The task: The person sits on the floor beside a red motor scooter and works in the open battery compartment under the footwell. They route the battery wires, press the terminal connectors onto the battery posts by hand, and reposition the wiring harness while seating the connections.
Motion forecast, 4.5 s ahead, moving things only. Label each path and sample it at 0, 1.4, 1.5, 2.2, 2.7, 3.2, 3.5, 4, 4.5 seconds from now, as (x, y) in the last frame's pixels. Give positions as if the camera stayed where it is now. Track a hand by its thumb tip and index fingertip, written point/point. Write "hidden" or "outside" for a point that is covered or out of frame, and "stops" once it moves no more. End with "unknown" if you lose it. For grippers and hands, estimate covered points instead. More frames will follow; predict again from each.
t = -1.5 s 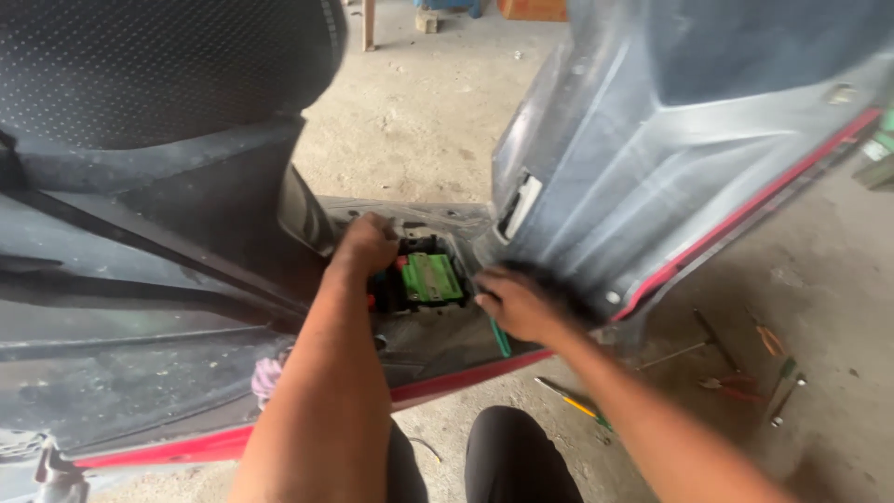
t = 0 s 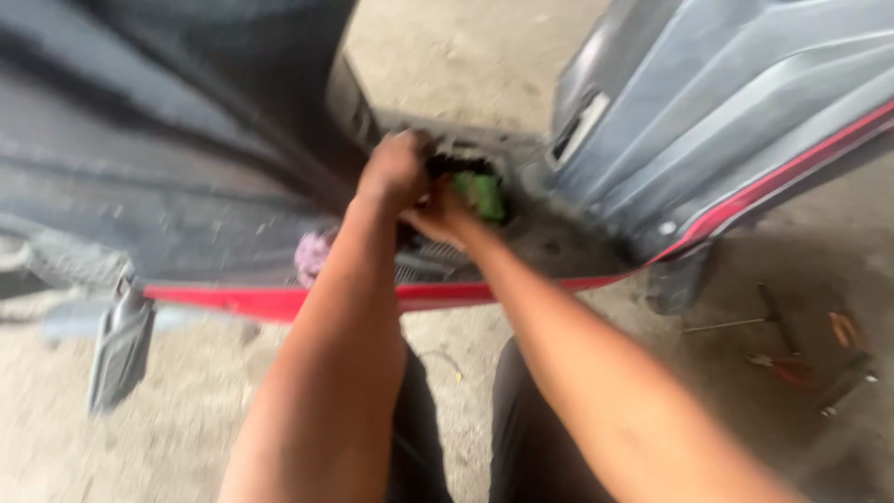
left hand: (427, 168)/(430, 148) (417, 191)/(421, 182) (415, 188)/(418, 179) (413, 186)/(412, 180) (412, 185)/(411, 181) (416, 184)/(416, 178) stops
right hand: (400, 209)/(419, 193) (439, 156)/(432, 172) (434, 162)/(425, 170) (437, 161)/(427, 169) (433, 162)/(420, 166) stops

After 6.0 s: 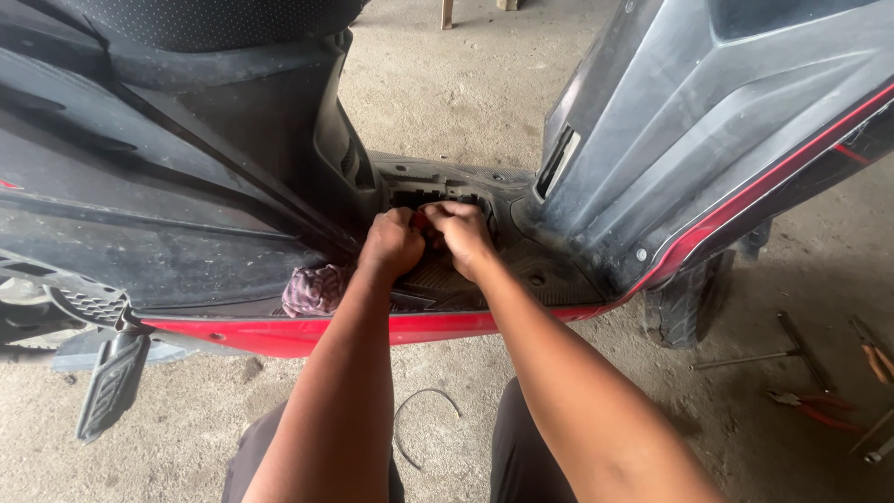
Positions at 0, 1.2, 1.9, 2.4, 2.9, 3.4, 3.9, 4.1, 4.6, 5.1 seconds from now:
right hand: (431, 208)/(420, 208) (432, 212)/(421, 208) (426, 208)/(420, 215) (427, 213)/(420, 212) (428, 205)/(423, 212) (427, 223)/(418, 205) stops

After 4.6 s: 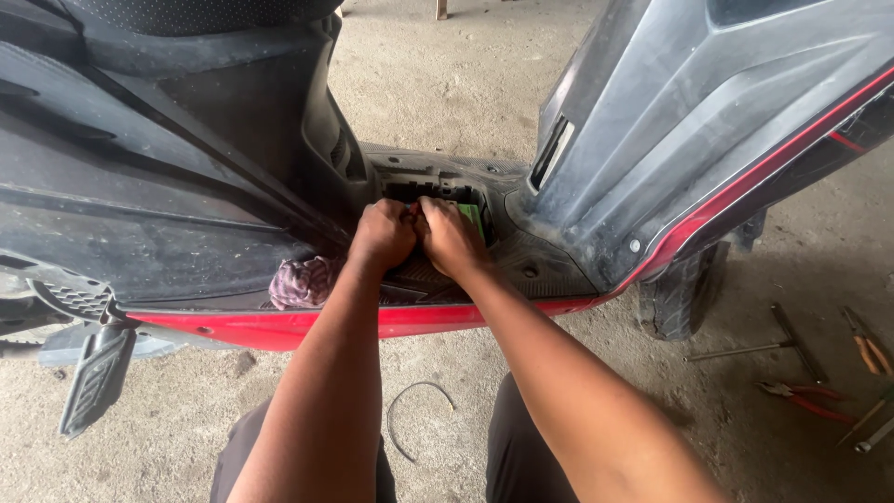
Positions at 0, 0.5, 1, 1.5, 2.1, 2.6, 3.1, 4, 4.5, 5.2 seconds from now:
battery cable with red terminal cover: (413, 210) (411, 208) (423, 222) (426, 223) (426, 219) (423, 220) (430, 214) (418, 205) (420, 213) (430, 219)
left hand: (411, 213)/(408, 221) (407, 214)/(404, 220) (417, 234)/(414, 226) (421, 236)/(415, 229) (426, 221)/(418, 221) (417, 224)/(416, 219) (430, 211)/(420, 216) (406, 214)/(408, 211) (420, 217)/(417, 216) (429, 224)/(419, 221)
right hand: (422, 219)/(423, 207) (420, 218)/(422, 201) (427, 209)/(423, 219) (439, 222)/(426, 217) (430, 208)/(422, 214) (430, 216)/(421, 213) (427, 210)/(421, 206) (422, 195)/(417, 200) (424, 204)/(416, 205) (438, 205)/(429, 210)

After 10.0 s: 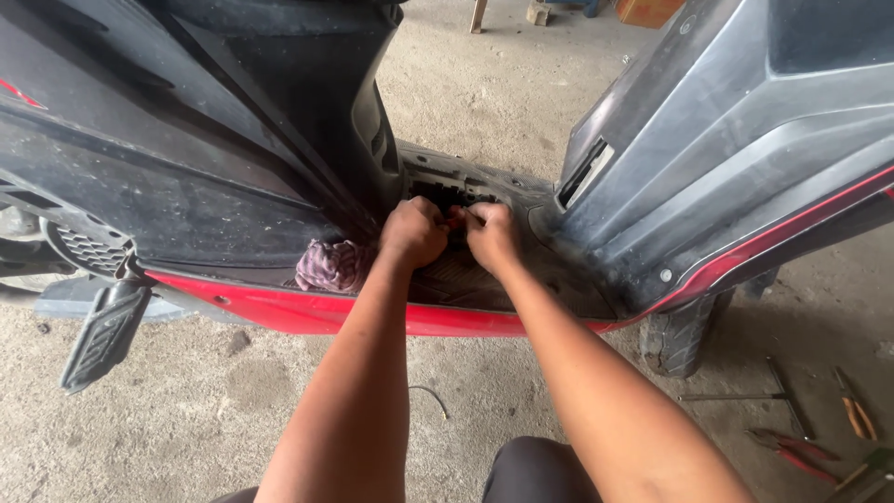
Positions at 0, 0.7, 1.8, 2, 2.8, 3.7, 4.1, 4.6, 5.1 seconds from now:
right hand: (461, 209)/(463, 216) (463, 219)/(455, 219) (456, 221)/(449, 210) (455, 218)/(447, 205) (454, 219)/(443, 203) (462, 220)/(453, 207) (463, 212)/(450, 208) (466, 214)/(455, 218) (465, 208)/(457, 208)

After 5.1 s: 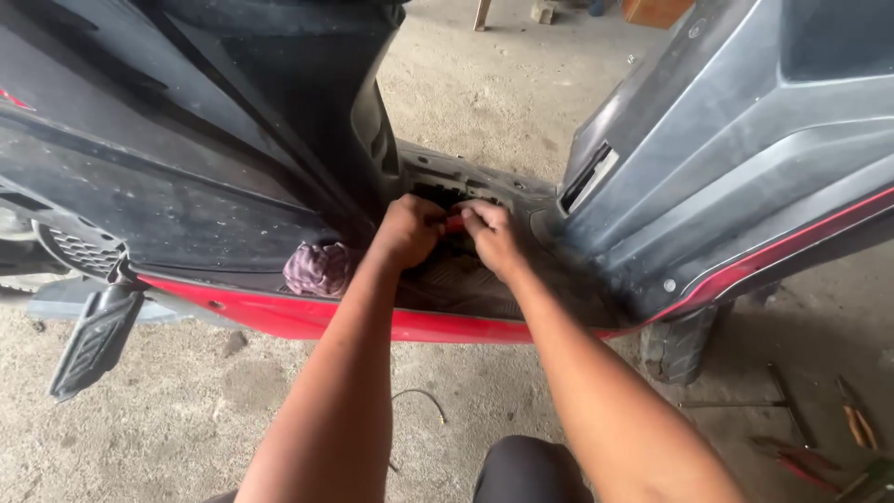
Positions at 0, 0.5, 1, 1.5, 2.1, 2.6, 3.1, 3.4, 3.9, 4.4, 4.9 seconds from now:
left hand: (444, 227)/(447, 217) (453, 229)/(448, 216) (446, 222)/(448, 213) (444, 222)/(448, 217) (450, 223)/(449, 212) (447, 225)/(448, 211) (447, 226)/(449, 212) (447, 227)/(450, 212) (442, 221)/(447, 211) (450, 221)/(446, 213) (458, 212)/(449, 214)

